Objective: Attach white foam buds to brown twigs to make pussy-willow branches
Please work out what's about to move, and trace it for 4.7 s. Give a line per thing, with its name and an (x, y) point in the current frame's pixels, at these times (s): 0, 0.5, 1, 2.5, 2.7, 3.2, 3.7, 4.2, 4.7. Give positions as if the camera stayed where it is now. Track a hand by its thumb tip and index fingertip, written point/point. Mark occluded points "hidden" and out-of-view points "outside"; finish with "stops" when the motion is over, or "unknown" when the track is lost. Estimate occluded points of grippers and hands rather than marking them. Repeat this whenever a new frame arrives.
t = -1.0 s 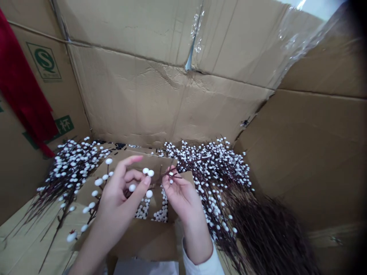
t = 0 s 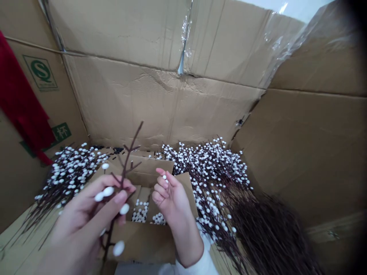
brown twig with white buds: (116, 206) (143, 197) (146, 198) (147, 198) (144, 198) (164, 216) (162, 211) (162, 208) (165, 209)
left hand: (122, 187)/(124, 185) (149, 188)/(149, 192) (151, 190)/(154, 193) (151, 190)/(154, 198) (150, 187)/(153, 195) (172, 203)/(166, 225) (163, 199)/(161, 208) (168, 197)/(161, 214) (171, 198)/(167, 212)
right hand: (163, 168)/(160, 170) (166, 176)/(166, 182) (161, 179)/(162, 190) (167, 182)/(159, 187) (179, 172)/(175, 182) (169, 174)/(171, 184) (171, 172)/(171, 185) (168, 180)/(171, 187) (174, 182)/(174, 189)

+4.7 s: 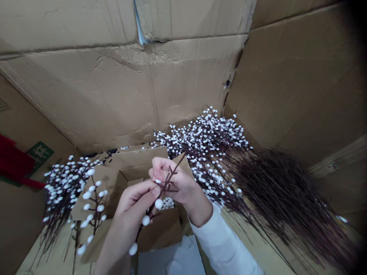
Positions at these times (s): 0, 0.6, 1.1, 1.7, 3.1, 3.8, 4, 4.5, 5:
brown twig with white buds: (155, 200) (152, 199) (136, 202) (138, 206) (134, 200) (116, 203) (98, 211) (105, 214) (104, 212)
left hand: (160, 186)/(160, 201) (159, 187)/(154, 206) (141, 175)/(146, 191) (148, 184)/(142, 187) (140, 174)/(138, 178) (128, 179)/(119, 185) (106, 181)/(99, 192) (121, 183)/(112, 186) (120, 180)/(113, 187)
right hand: (154, 171)/(162, 176) (153, 173)/(160, 178) (147, 161)/(144, 159) (157, 151)/(161, 157) (141, 171)/(146, 169) (141, 166)/(136, 159) (146, 188)/(144, 187) (141, 200)/(141, 193) (130, 173)/(130, 173)

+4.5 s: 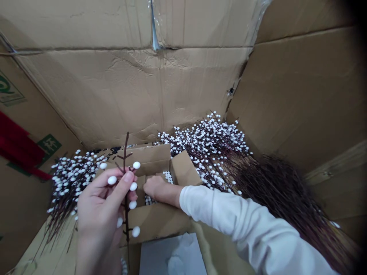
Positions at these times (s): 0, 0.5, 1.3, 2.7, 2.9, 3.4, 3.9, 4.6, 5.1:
brown twig with white buds: (126, 199) (125, 197) (130, 194) (136, 193) (141, 191) (145, 190) (143, 191) stops
left hand: (139, 173)/(132, 175) (139, 170)/(132, 176) (142, 168)/(137, 175) (152, 170)/(146, 172) (154, 172)/(149, 173) (155, 172)/(155, 177) (152, 174)/(153, 179) stops
right hand: (144, 197)/(144, 190) (136, 169)/(136, 170) (165, 157)/(164, 156) (162, 151)/(164, 156) (161, 157)/(165, 160) (157, 161)/(160, 166) (156, 162)/(161, 167) (154, 165)/(160, 170) (153, 165)/(159, 172)

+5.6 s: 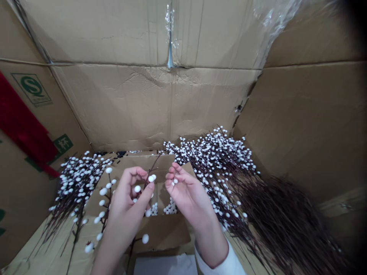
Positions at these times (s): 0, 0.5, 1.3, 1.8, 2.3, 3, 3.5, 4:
brown twig with white buds: (142, 202) (143, 204) (154, 208) (156, 207) (156, 208) (161, 212) (160, 211) (158, 212)
left hand: (154, 181)/(145, 176) (151, 174)/(155, 179) (160, 182)/(164, 183) (162, 182)/(168, 185) (161, 182)/(168, 186) (165, 184)/(172, 183) (165, 182)/(170, 181) (168, 181)/(169, 180)
right hand: (171, 176)/(176, 165) (171, 177)/(175, 162) (174, 168)/(172, 175) (170, 172)/(174, 181) (169, 170)/(174, 182) (173, 171)/(176, 186) (177, 168)/(173, 171) (185, 157)/(184, 166)

